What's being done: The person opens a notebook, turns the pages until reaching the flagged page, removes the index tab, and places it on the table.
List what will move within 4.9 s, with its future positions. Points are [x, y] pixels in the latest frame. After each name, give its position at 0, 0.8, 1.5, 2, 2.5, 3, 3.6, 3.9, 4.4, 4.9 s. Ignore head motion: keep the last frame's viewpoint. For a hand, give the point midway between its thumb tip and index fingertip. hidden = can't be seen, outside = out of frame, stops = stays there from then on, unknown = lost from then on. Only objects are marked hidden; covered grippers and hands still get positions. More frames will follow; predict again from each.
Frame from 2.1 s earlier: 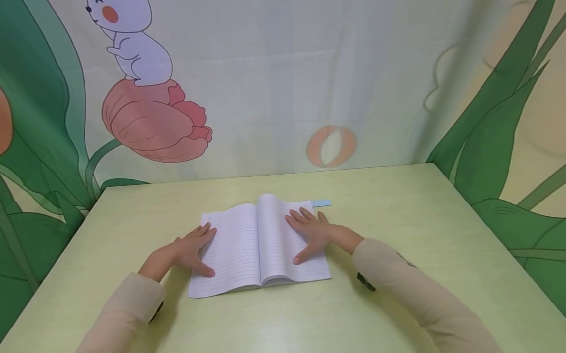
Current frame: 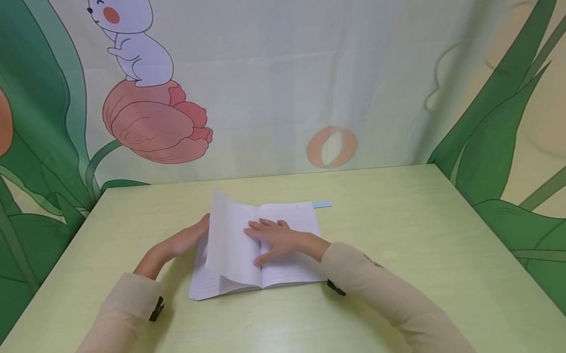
left hand: [216, 212] [217, 227] [218, 231] [221, 234] [221, 238] [221, 238] [222, 235] [221, 230] unknown
right hand: [252, 240] [254, 242] [294, 221] unknown

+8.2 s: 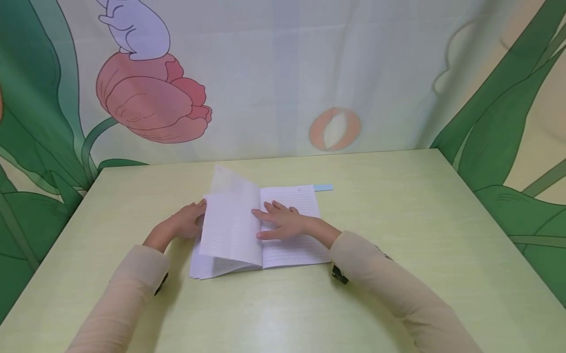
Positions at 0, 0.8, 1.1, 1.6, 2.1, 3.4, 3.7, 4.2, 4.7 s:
left hand: [216, 214] [211, 194] [218, 207] [215, 210] [216, 213] [235, 230] [235, 230] unknown

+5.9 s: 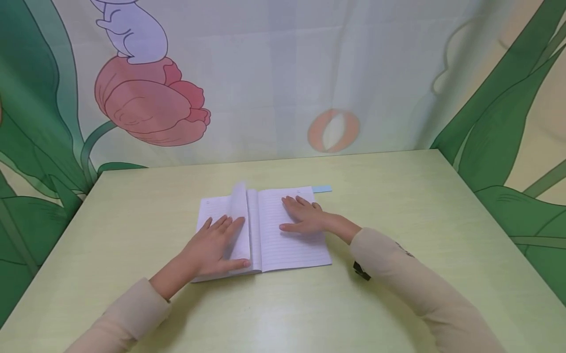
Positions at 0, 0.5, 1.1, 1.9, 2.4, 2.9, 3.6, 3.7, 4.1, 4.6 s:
left hand: [249, 235] [245, 235] [241, 247] unknown
right hand: [281, 208] [293, 209] [306, 209] [304, 215] unknown

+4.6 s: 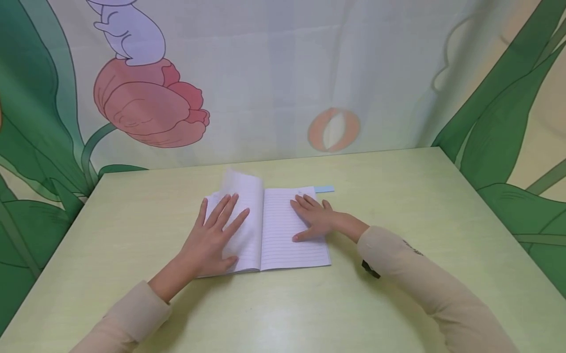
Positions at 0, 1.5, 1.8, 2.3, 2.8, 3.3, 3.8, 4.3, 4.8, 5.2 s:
left hand: [246, 229] [228, 239] [228, 239] [229, 238] [232, 221] [243, 209] [256, 215] [250, 219] [235, 216] [223, 224]

